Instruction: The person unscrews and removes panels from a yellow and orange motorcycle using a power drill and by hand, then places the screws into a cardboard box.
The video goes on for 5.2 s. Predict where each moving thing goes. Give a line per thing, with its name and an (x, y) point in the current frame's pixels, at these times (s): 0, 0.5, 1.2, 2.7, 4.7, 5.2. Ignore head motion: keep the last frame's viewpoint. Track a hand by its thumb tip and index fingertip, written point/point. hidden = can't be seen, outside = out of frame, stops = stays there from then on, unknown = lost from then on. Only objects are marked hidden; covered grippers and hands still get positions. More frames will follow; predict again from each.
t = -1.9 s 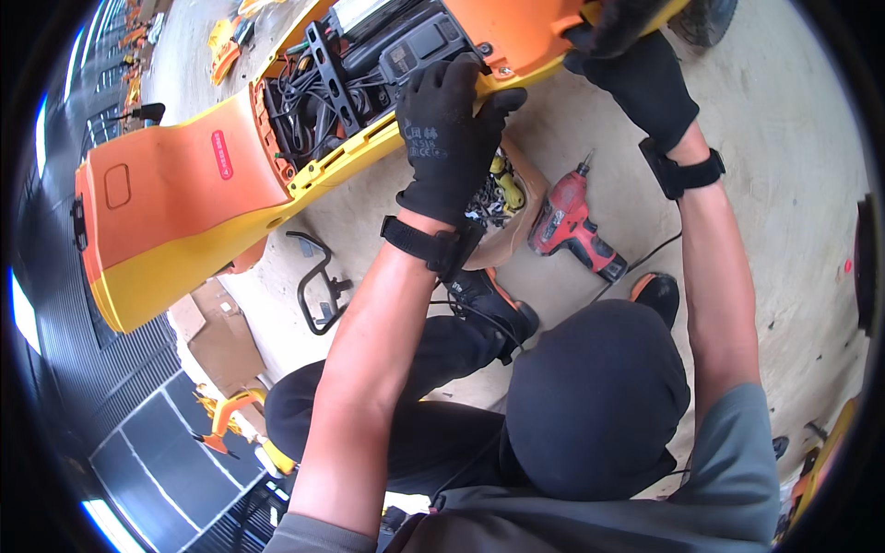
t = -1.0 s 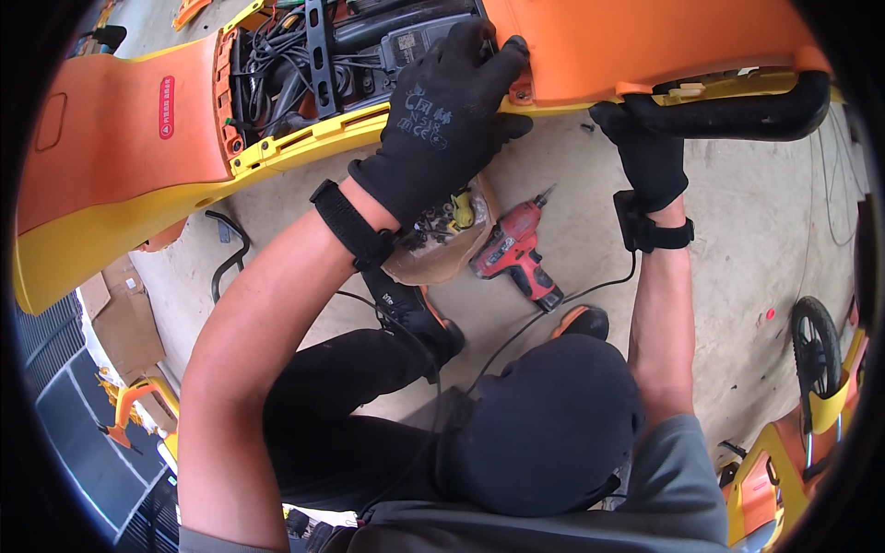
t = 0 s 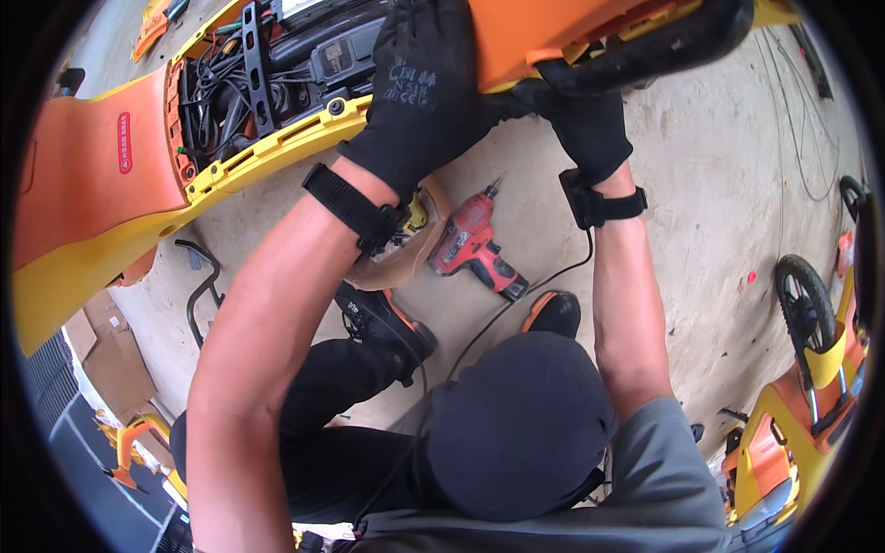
yellow motorcycle side panel: (664, 24) outside outside (579, 10) hidden hidden
left hand: (519, 88)/outside (492, 92)/(479, 46) (505, 97)/(490, 20) (508, 101)/(490, 48) unknown
right hand: (520, 83)/(525, 48) (494, 85)/(525, 16) (562, 81)/(585, 25) (627, 69)/(605, 37) (386, 226)/(373, 219) (379, 235)/(366, 229)

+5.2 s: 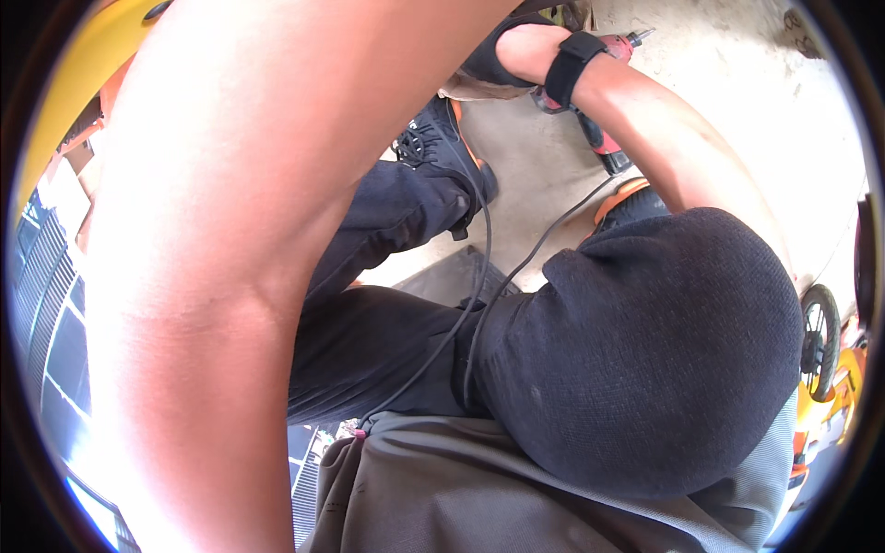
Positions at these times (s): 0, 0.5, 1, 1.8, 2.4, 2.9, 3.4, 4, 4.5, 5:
red cordless power drill: (597, 122) (597, 122) (597, 122) (597, 122) (597, 122) (597, 122) (597, 122) (597, 122) (597, 122) (582, 74)
right hand: (470, 36)/(451, 27) (467, 39)/(451, 29) (408, 73)/(397, 63) unknown

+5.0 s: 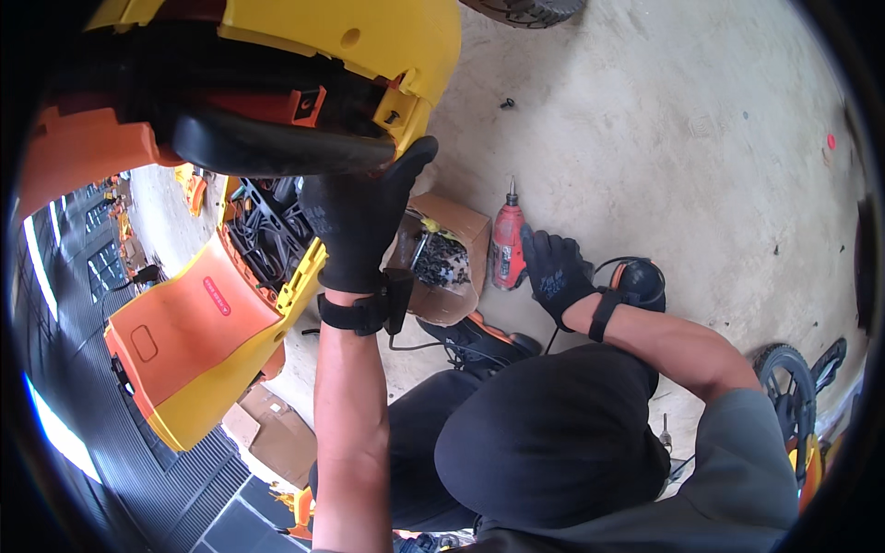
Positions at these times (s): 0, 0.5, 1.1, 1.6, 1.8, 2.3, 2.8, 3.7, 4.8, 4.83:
red cordless power drill: (512, 246) (570, 196) (586, 129) (578, 112) (587, 98) (560, 72) (554, 75) (539, 53) stops
left hand: (431, 145)/(380, 132) (422, 151)/(370, 119) (421, 162)/(359, 108) (431, 159)/(371, 117) (431, 157)/(368, 116) (431, 159)/(373, 117) (436, 156)/(365, 101) (435, 152)/(379, 114) (425, 165)/(359, 104) (426, 165)/(361, 105)
right hand: (538, 262)/(525, 226) (581, 264)/(555, 211) (592, 189)/(551, 157) (577, 178)/(546, 126) (586, 163)/(559, 104) (582, 133)/(545, 98) (571, 137)/(537, 97) (567, 108)/(527, 97) (563, 119)/(527, 108) (563, 118)/(527, 107)

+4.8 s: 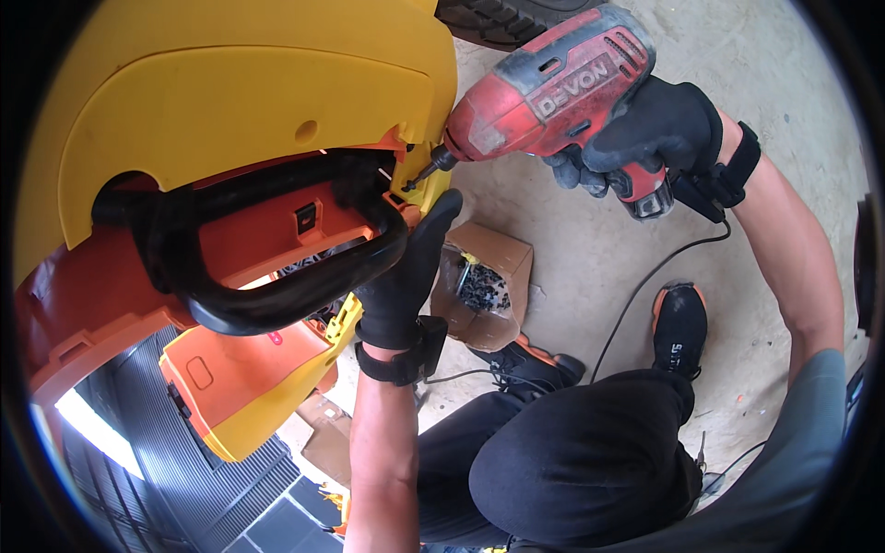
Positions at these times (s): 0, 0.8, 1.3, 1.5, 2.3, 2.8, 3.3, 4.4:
red cordless power drill: (560, 97) (563, 89) (567, 86) (569, 86) (568, 85) (567, 85) (558, 98) (615, 108)
left hand: (459, 206)/(382, 156) (460, 206)/(386, 156) (459, 203)/(397, 172) (458, 208)/(394, 160) (464, 203)/(410, 176) (464, 204)/(397, 169) (468, 212)/(397, 159) (454, 214)/(423, 200)
right hand: (595, 161)/(557, 144) (595, 151)/(564, 121) (597, 155)/(560, 121) (608, 162)/(555, 116) (599, 149)/(559, 119) (593, 158)/(556, 126) (606, 169)/(563, 136) (645, 189)/(605, 155)

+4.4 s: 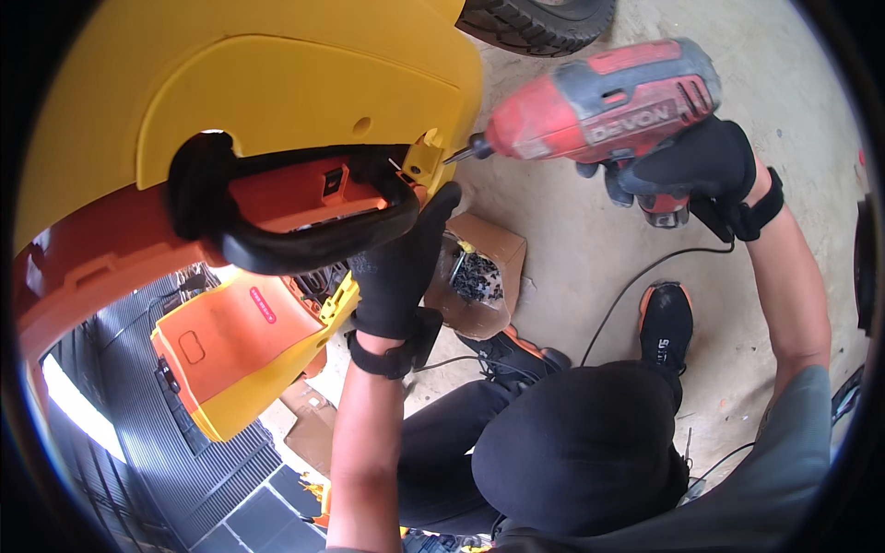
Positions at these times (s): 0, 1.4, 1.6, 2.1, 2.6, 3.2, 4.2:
red cordless power drill: (611, 111) (732, 216) (536, 109) (535, 56) (511, 81) (469, 111) (615, 110)
yellow motorcycle side panel: (270, 76) (700, 61) (726, 45) outside outside outside (296, 114)
left hand: (457, 199)/(429, 184) (791, 171)/(725, 70) (851, 234)/(760, 94) (766, 119)/(708, 35) (743, 102)/(692, 42) (614, 99)/(576, 81) (459, 164)/(403, 149)
right hand: (634, 184)/(600, 153) (701, 174)/(678, 156) (651, 148)/(622, 135) (631, 87)/(600, 83) (608, 95)/(580, 86) (563, 102)/(535, 94) (567, 95)/(536, 95)

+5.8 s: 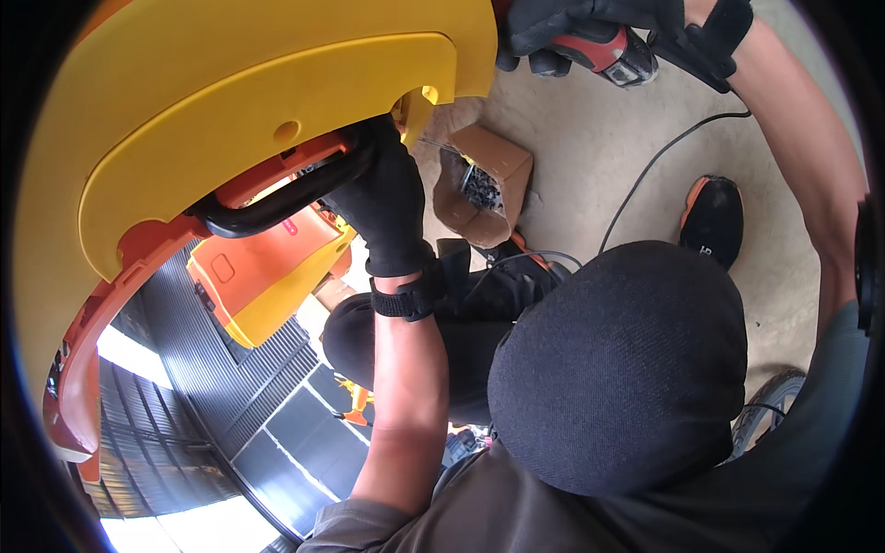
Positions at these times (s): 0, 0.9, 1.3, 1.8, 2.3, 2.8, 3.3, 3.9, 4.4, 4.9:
red cordless power drill: (597, 48) (593, 51) (596, 55) (598, 61) (597, 56) (598, 57) (597, 63) (614, 109) (532, 167) (520, 191)
yellow motorcycle side panel: (249, 83) (239, 102) (232, 91) (225, 97) (235, 103) (238, 112) (247, 112) (213, 108) stops
left hand: (375, 114)/(360, 104) (284, 241)/(267, 191) (298, 148)/(276, 108) (295, 144)/(273, 107) (296, 153)/(277, 119) (297, 163)/(281, 132) (294, 168)/(276, 144) (432, 112)/(399, 105) (390, 116)/(372, 108) (377, 98)/(361, 84)
right hand: (516, 36)/(527, 51) (502, 36)/(517, 46) (516, 36)/(534, 51) (514, 52)/(529, 68) (511, 34)/(513, 48) (526, 50)/(538, 57) (516, 62)/(518, 61) (622, 164)/(593, 115) (545, 202)/(526, 133) (537, 220)/(524, 148)

